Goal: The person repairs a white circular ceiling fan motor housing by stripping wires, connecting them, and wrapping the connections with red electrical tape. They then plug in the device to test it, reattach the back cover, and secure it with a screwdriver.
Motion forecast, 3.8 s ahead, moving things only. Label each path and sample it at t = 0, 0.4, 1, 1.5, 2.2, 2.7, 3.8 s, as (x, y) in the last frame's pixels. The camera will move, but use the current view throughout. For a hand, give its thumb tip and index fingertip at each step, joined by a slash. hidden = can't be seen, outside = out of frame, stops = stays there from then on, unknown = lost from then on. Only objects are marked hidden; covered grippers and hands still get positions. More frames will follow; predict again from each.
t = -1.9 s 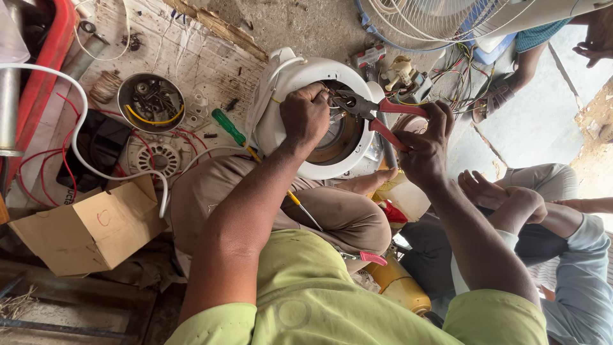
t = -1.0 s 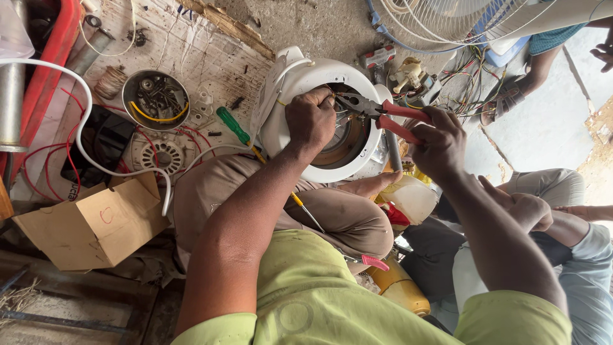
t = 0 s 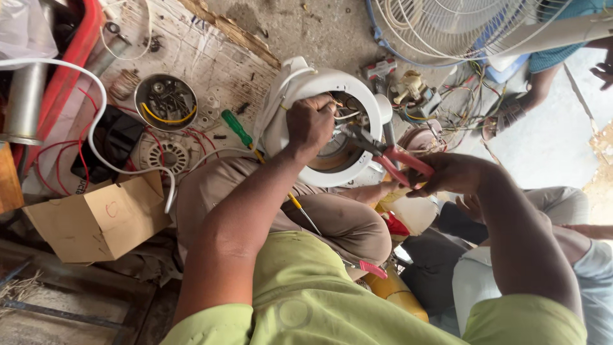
red-handled pliers: (385, 153) (440, 167) (385, 130) (380, 127) (380, 127) (379, 128) (394, 147)
right hand: (418, 197)/(408, 182) (434, 218)/(436, 210) (405, 158)/(421, 130) (405, 148)/(418, 125) (407, 150)/(418, 126) (406, 147)/(416, 129) (405, 193)/(408, 174)

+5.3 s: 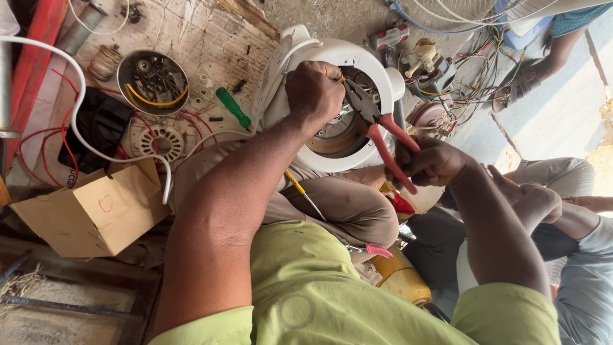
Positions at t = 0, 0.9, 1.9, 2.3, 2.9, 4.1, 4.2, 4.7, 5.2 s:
red-handled pliers: (378, 122) (391, 111) (378, 124) (387, 138) (387, 112) (377, 123) (376, 129) (425, 169) (378, 168)
left hand: (331, 85)/(340, 79) (332, 88)/(340, 78) (334, 84)/(338, 76) (332, 86)/(338, 78) (332, 91)/(338, 81) (329, 86)/(335, 82) (330, 85)/(337, 78) (327, 68)/(326, 53) (337, 83)/(342, 78)
right hand: (411, 172)/(408, 161) (408, 151)/(408, 136) (413, 176)/(411, 163) (415, 187)/(399, 167) (405, 152)/(404, 142) (413, 173)/(407, 162) (406, 173)/(401, 163) (443, 213)/(437, 205) (395, 190)/(391, 187)

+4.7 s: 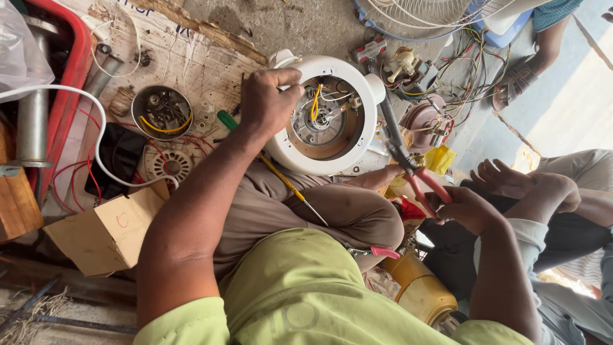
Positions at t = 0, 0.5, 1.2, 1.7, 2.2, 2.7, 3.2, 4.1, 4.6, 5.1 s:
red-handled pliers: (414, 172) (371, 176) (369, 169) stops
white round motor housing: (321, 115) (321, 115) (321, 115) (321, 115) (321, 115) (321, 115) (321, 115) (321, 115) (318, 114) (336, 96)
yellow-sleeved motor wires: (315, 103) (318, 95) (321, 97) (319, 98) (319, 101) (316, 103) (319, 103) (323, 93) (323, 100) (321, 110)
left hand: (302, 87)/(300, 73) (315, 99)/(320, 94) (327, 105)/(325, 102) (327, 107)/(325, 104) (331, 113)/(329, 107) (334, 120)/(336, 113) (303, 93)/(322, 87) (313, 89)/(321, 90) (310, 97)/(317, 74) (294, 88)/(284, 52)
right hand: (437, 215)/(430, 208) (390, 197)/(386, 194) (335, 103)/(332, 95) (331, 97)/(324, 93) (321, 104)/(323, 101) (325, 106)/(327, 106) (327, 95)/(327, 96) (333, 93)/(332, 88) (380, 104)/(400, 86) (351, 138)/(380, 104)

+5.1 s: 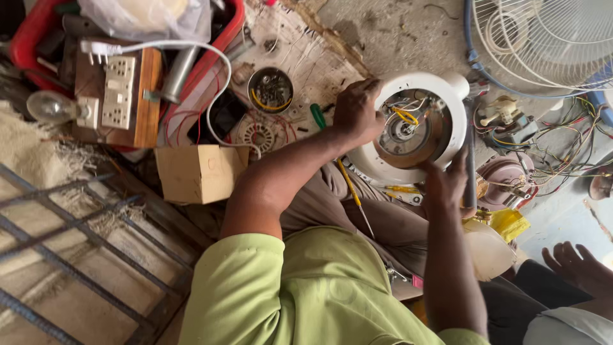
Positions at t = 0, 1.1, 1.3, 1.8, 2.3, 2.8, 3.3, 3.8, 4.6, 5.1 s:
roll of red electrical tape: (270, 2) (337, 29) (395, 78) (441, 190) (449, 208) (418, 205) (444, 204) (428, 206) (476, 262) (472, 278)
left hand: (376, 112)/(375, 81) (331, 68)/(321, 64) (372, 125)/(366, 106) (394, 198)/(397, 181) (404, 218)/(405, 201) (390, 173)/(393, 176) (392, 187)/(396, 183) (409, 204)/(406, 194) (472, 279)/(468, 273) (458, 284)/(459, 279)
right hand: (420, 168)/(455, 143) (477, 204)/(466, 193) (424, 152)/(427, 139) (441, 187)/(435, 182) (420, 208)/(413, 197) (393, 220)/(394, 209) (428, 206)/(426, 191) (395, 200)/(396, 190) (482, 271)/(483, 274) (457, 262)/(460, 258)

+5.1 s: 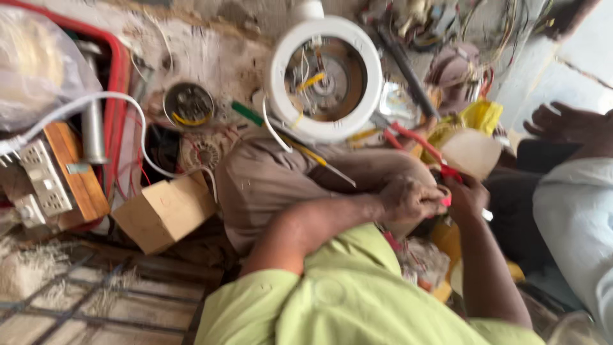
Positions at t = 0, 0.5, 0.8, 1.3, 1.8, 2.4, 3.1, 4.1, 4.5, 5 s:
roll of red electrical tape: (442, 196) (407, 167) (372, 149) (354, 145) (347, 155) (344, 158) (343, 149) (354, 161) (352, 159) (344, 159)
left hand: (441, 205)/(442, 199) (405, 180)/(412, 166) (371, 167)/(379, 153) (355, 165)/(359, 150) (347, 171)/(354, 164) (351, 178)/(349, 172) (343, 163)/(348, 159) (342, 154)/(337, 150) (334, 148)/(338, 151) (321, 149)/(325, 153)
right hand: (445, 181)/(447, 175) (479, 189)/(474, 199) (485, 163)/(482, 160) (368, 160)/(369, 144) (362, 163)/(362, 154) (357, 165)/(355, 162) (356, 157)/(353, 155) (356, 178)/(354, 165) (360, 177)/(357, 165) (345, 177)/(342, 164)

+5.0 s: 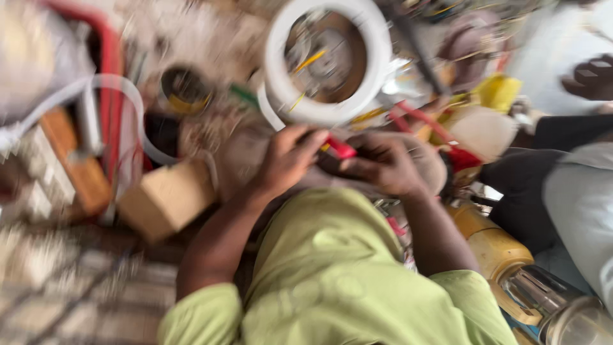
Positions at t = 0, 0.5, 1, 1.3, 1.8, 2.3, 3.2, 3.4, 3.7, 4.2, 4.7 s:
roll of red electrical tape: (340, 149) (470, 119) (442, 135) (439, 132) (446, 111) (382, 98) (311, 82) (313, 82) (317, 85) (324, 110) (327, 100)
yellow-sleeved motor wires: (308, 61) (329, 91) (331, 89) (331, 85) (330, 81) (332, 75) (315, 67) (319, 67) (325, 70) (315, 72) (315, 72)
left hand: (316, 140)/(321, 144) (299, 107)/(293, 89) (301, 95)/(297, 87) (300, 88)/(296, 84) (301, 86)/(300, 78) (305, 89)/(302, 84) (300, 81)/(297, 71) (303, 82)/(294, 54) (308, 79)/(304, 59) (311, 102)/(302, 79) (304, 95)/(294, 78)
right hand: (342, 168)/(339, 154) (453, 129)/(455, 118) (412, 152)/(420, 141) (411, 148)/(418, 139) (422, 128)/(437, 121) (388, 113)/(386, 96) (312, 91)/(314, 78) (315, 92)/(316, 78) (316, 97)/(319, 82) (335, 118)/(329, 107) (334, 110)/(335, 103)

